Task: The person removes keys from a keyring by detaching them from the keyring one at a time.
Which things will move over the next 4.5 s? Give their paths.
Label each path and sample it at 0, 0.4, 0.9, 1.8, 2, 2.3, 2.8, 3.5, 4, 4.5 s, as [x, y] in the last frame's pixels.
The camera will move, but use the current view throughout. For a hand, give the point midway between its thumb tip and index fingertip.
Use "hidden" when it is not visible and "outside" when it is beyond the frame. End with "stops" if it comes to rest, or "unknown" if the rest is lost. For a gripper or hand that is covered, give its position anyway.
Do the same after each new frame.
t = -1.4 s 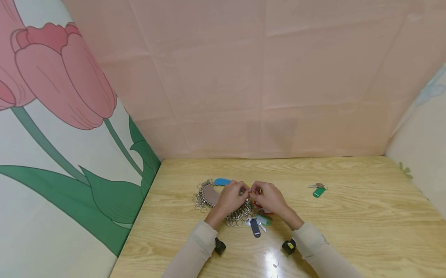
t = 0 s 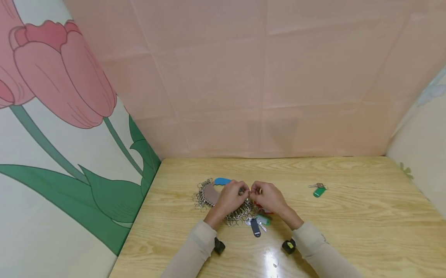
key with yellow tag: hidden hidden [261, 191] [265, 187] [267, 187] [270, 186] [277, 184] [285, 182] [289, 181] [292, 182]
left hand: [258, 192] [256, 191] [255, 191] [253, 191] [253, 191] [252, 191] [250, 190] [249, 190] stops
right hand: [260, 195] [261, 194] [262, 193] [266, 190] [269, 189] [271, 188] [279, 186] [288, 183] [293, 181] [300, 179]

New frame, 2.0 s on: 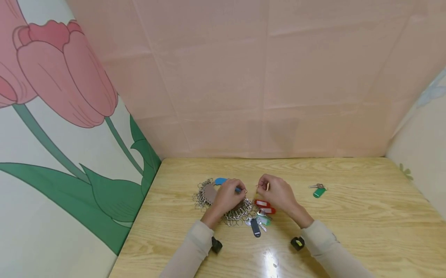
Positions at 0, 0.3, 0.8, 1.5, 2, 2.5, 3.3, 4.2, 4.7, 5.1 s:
key with yellow tag: [267, 187] [270, 186] [277, 185] [285, 182] [289, 181] [292, 182] [299, 182] [306, 186] stops
left hand: [253, 191] [252, 191] [251, 190] [249, 190] [248, 190] [246, 191] [245, 192] stops
right hand: [269, 189] [272, 188] [279, 186] [288, 183] [293, 181] [300, 180] [309, 178] [318, 182] [323, 183] [326, 186]

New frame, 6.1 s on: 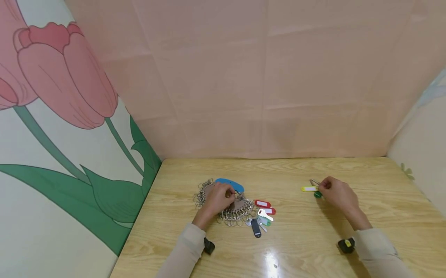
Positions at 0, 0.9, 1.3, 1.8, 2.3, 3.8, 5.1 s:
left hand: [243, 195] [244, 193] [247, 193] [250, 195] [256, 196] [263, 203] [266, 204]
right hand: [330, 188] [319, 185] [316, 186] [309, 187] [299, 189] [270, 204] [269, 204]

